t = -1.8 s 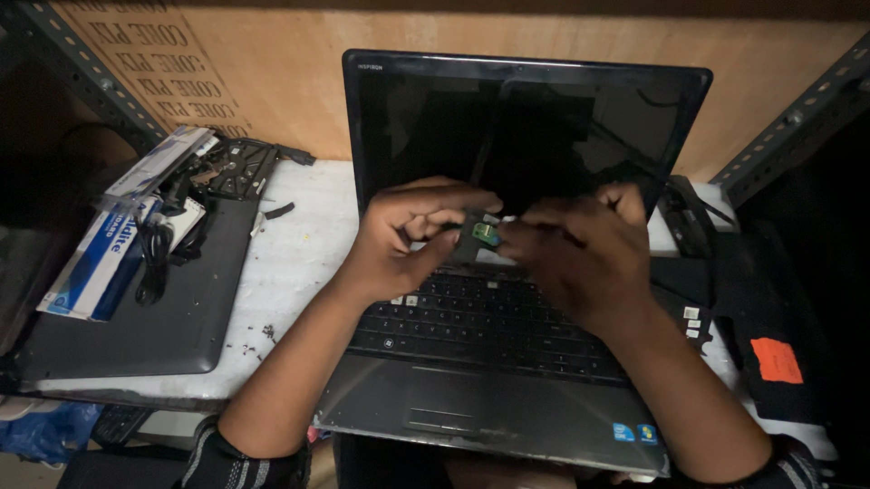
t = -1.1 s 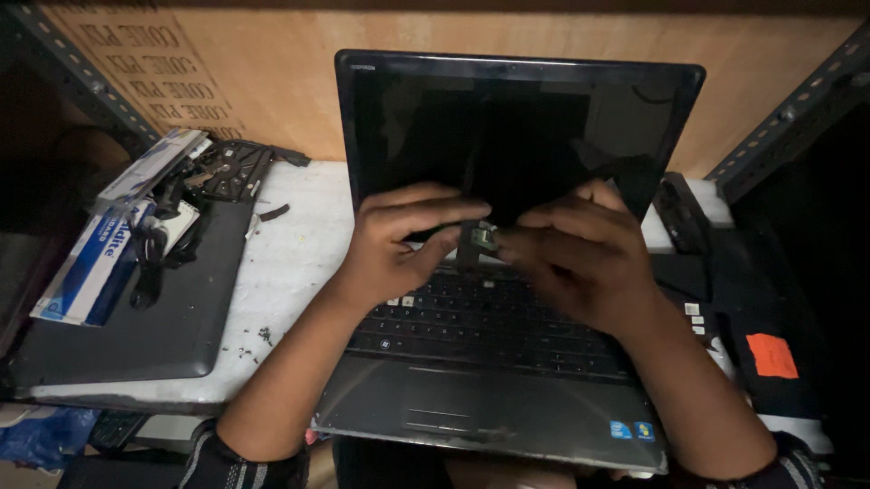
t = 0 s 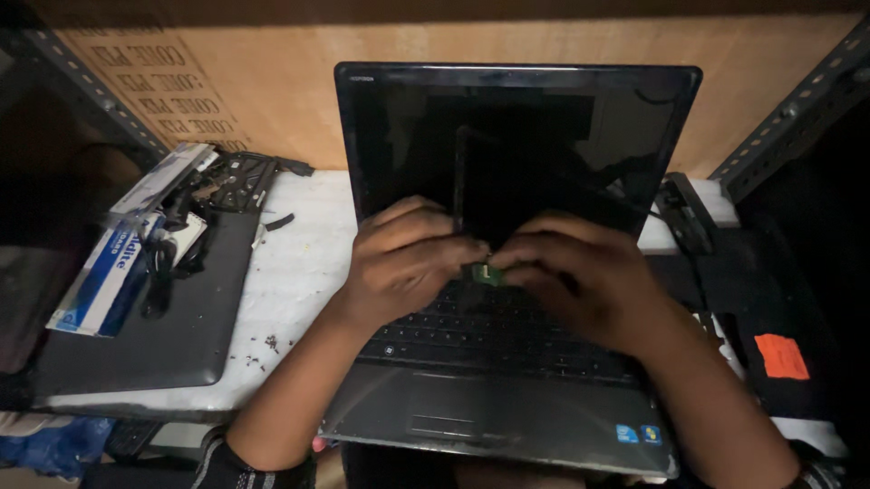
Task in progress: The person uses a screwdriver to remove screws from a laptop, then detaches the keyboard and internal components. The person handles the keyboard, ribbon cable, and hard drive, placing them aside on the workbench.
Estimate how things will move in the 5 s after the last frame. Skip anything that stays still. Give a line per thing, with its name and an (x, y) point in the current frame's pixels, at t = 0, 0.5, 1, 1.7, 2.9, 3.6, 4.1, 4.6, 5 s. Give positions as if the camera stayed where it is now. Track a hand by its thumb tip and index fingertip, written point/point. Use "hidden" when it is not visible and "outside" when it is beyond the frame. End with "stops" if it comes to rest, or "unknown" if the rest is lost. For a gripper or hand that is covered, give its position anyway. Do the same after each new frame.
black plastic keyboard bezel with small green circuit board: (578, 244) (577, 253) (568, 263) (569, 267) (581, 288) (575, 368) stops
left hand: (472, 251)/(480, 241) (472, 258)/(479, 248) (482, 270)/(475, 266) (475, 291)/(458, 287) (473, 270)/(449, 273) (456, 262)/(436, 252) (460, 262)/(442, 256) (464, 260)/(447, 257) (466, 258)/(449, 255)
right hand: (509, 281)/(500, 257) (519, 272)/(512, 260) (516, 286)/(506, 284) (504, 320)/(533, 319) (524, 316)/(534, 307) (491, 312)/(535, 325) (489, 341)/(536, 346) (488, 325)/(543, 330) (496, 301)/(551, 327)

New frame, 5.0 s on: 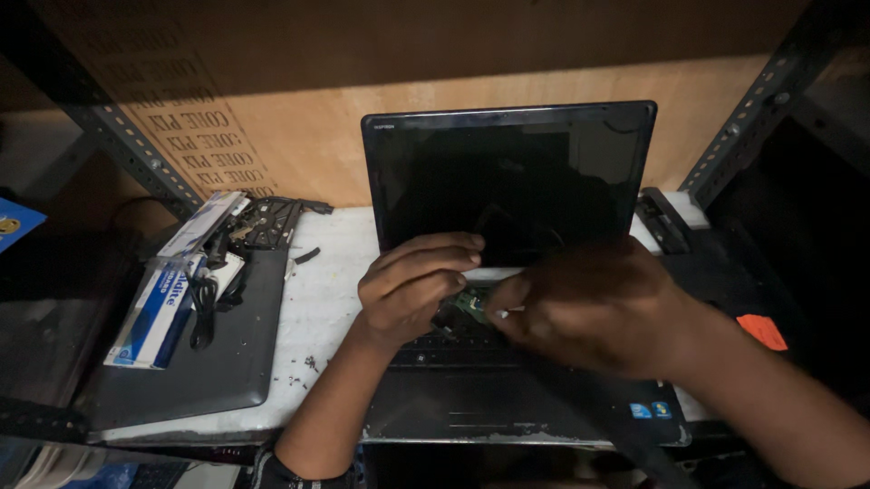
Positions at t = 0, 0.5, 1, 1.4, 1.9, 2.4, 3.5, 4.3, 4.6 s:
black plastic keyboard bezel with small green circuit board: (578, 356) (579, 355) (581, 355) (580, 354) (584, 354) (583, 355) (561, 279) (791, 207) (775, 209)
black cover panel with orange sticker: (734, 293) (734, 293) (734, 293) (734, 293) (734, 293) (734, 293) (734, 293) (723, 266) (711, 271)
left hand: (472, 272)/(458, 270) (476, 275)/(461, 273) (476, 275)/(463, 275) (478, 274)/(460, 271) (481, 269)/(466, 267) (480, 271)/(469, 266) (466, 245)/(454, 254) (418, 202)/(416, 196) (416, 204)/(417, 201)
right hand: (502, 306)/(550, 322) (502, 312)/(537, 315) (502, 305)/(537, 309) (496, 295)/(531, 302) (505, 308)/(559, 314) (510, 309)/(570, 325) (644, 361)/(642, 320) (790, 244)/(814, 227) (777, 245)/(801, 227)

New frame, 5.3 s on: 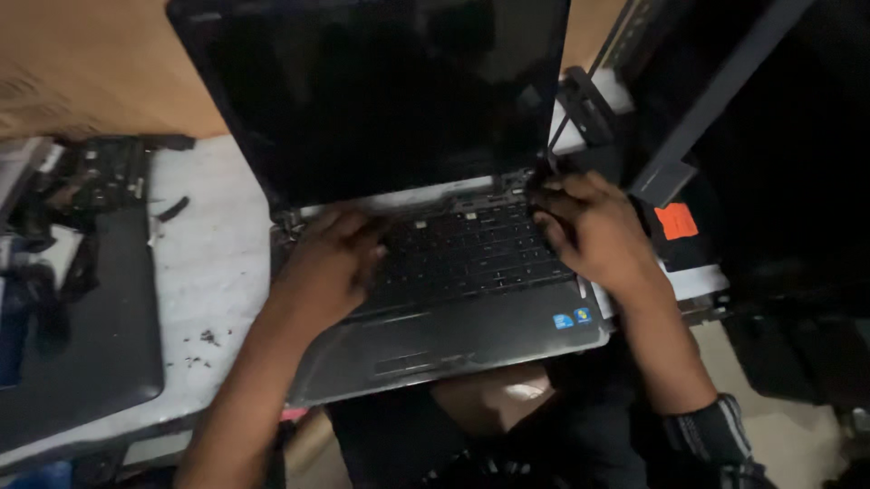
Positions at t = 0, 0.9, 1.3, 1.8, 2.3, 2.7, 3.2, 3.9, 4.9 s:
black plastic keyboard bezel with small green circuit board: (687, 88) (687, 88) (735, 38) (734, 73) (769, 59) (789, 41) (792, 56) hidden hidden
black cover panel with orange sticker: (655, 201) (655, 201) (647, 163) (639, 149) (669, 114) (695, 84) (693, 77) (686, 83) (686, 83)
left hand: (377, 256)/(383, 226) (273, 185)/(271, 182) (284, 183)/(276, 182) (292, 180)/(285, 178) (294, 179)/(290, 177) (301, 184)/(291, 183) (303, 181)/(295, 183) (304, 184)/(292, 180) (309, 185)/(300, 181)
right hand: (548, 218)/(539, 193) (629, 268)/(638, 251) (654, 170)/(718, 130) (673, 157)/(713, 144) (685, 157)/(734, 137) (701, 102)/(772, 79) (712, 98)/(779, 82) (656, 179)/(692, 159) (583, 195)/(592, 186)

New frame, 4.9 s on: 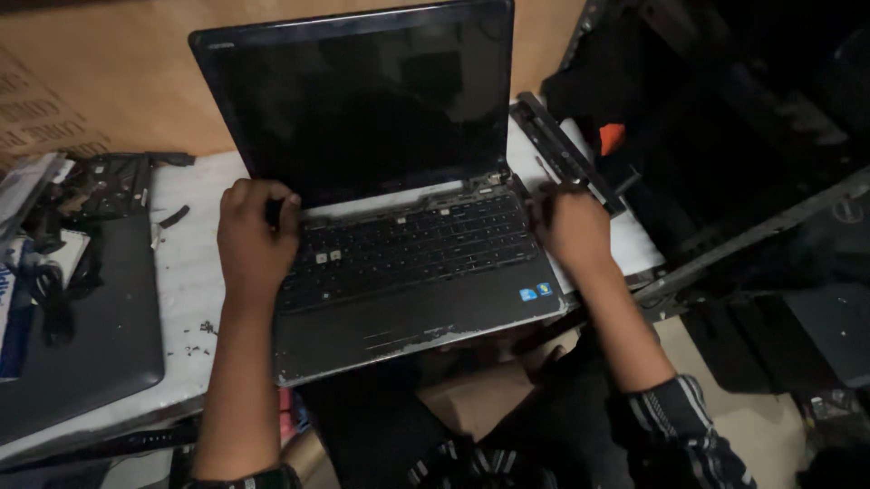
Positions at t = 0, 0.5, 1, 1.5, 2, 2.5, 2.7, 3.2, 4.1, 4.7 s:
black screwdriver: (530, 201) (577, 65) (490, 137) (489, 138) (482, 151) (493, 140) (485, 143) (487, 138) (485, 141) (491, 147)
left hand: (292, 200)/(283, 197) (297, 202)/(291, 201) (296, 205)/(290, 206) (299, 204)/(293, 206) (300, 206)/(293, 208) (360, 218)/(355, 210) (441, 182)/(445, 163) (482, 165)/(482, 141) (493, 168)/(490, 140) (468, 201)/(474, 193)
right hand: (533, 206)/(541, 199) (559, 73)/(563, 65) (487, 134)/(484, 90) (482, 137)/(482, 96) (477, 158)/(470, 125) (481, 136)/(477, 105) (477, 130)/(465, 108) (483, 134)/(473, 108) (490, 141)/(480, 109) (490, 132)/(477, 109)

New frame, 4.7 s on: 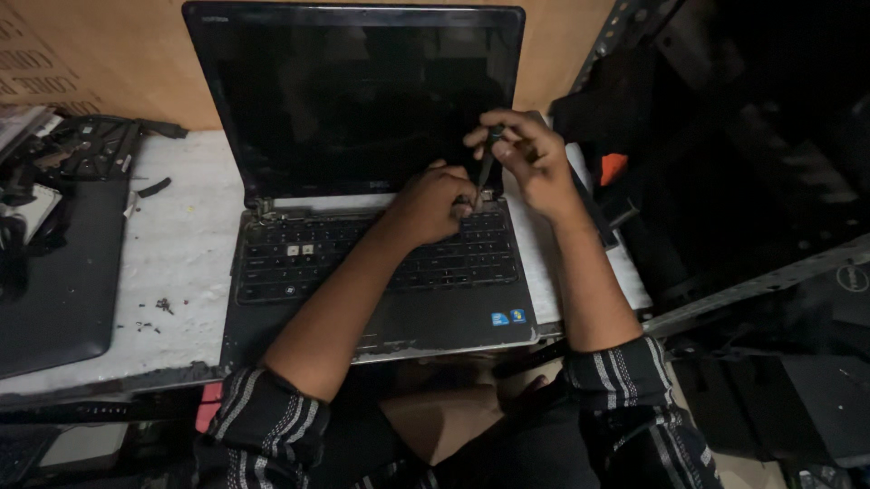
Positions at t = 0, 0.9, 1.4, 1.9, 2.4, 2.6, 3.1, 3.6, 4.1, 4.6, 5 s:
black screwdriver: (487, 160) (500, 151) (511, 138) (498, 154) (475, 165) (451, 170) (421, 167) (428, 167) (431, 169) (543, 117) (536, 135)
left hand: (463, 214)/(470, 207) (472, 210)/(473, 208) (202, 260)/(207, 247) (169, 284)/(177, 283) (456, 184)/(460, 171) (441, 192)/(439, 188) (420, 182)/(426, 181) (427, 183)/(432, 182) (425, 184)/(432, 183) (389, 238)/(404, 224) (378, 252)/(385, 234)
right hand: (491, 146)/(481, 120) (525, 136)/(515, 109) (523, 125)/(517, 112) (502, 140)/(511, 106) (484, 154)/(491, 123) (452, 164)/(457, 134) (404, 151)/(398, 109) (417, 153)/(415, 113) (419, 158)/(421, 121) (546, 97)/(550, 72) (542, 121)/(540, 100)

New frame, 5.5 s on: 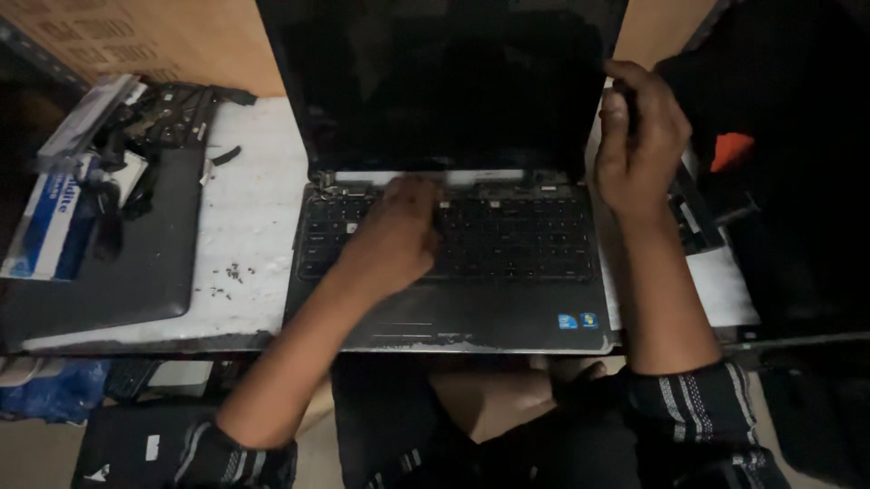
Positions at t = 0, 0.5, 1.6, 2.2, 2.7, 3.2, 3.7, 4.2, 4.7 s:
black screwdriver: (614, 109) (585, 118) (484, 178) (524, 108) (508, 133) (500, 139) (494, 144) (492, 144) (490, 131)
left hand: (424, 241)/(433, 189) (392, 239)/(400, 194) (403, 207)/(421, 182) (315, 122)/(335, 122) (359, 147)/(360, 159) (357, 147)/(364, 155) (358, 147)/(364, 160) (374, 157)/(383, 149) (491, 150)/(494, 138)
right hand: (614, 87)/(610, 69) (580, 108)/(577, 85) (488, 190)/(479, 175) (523, 73)/(517, 63) (507, 98)/(507, 92) (492, 109)/(494, 102) (477, 141)/(474, 93) (478, 134)/(470, 97) (487, 128)/(476, 81)

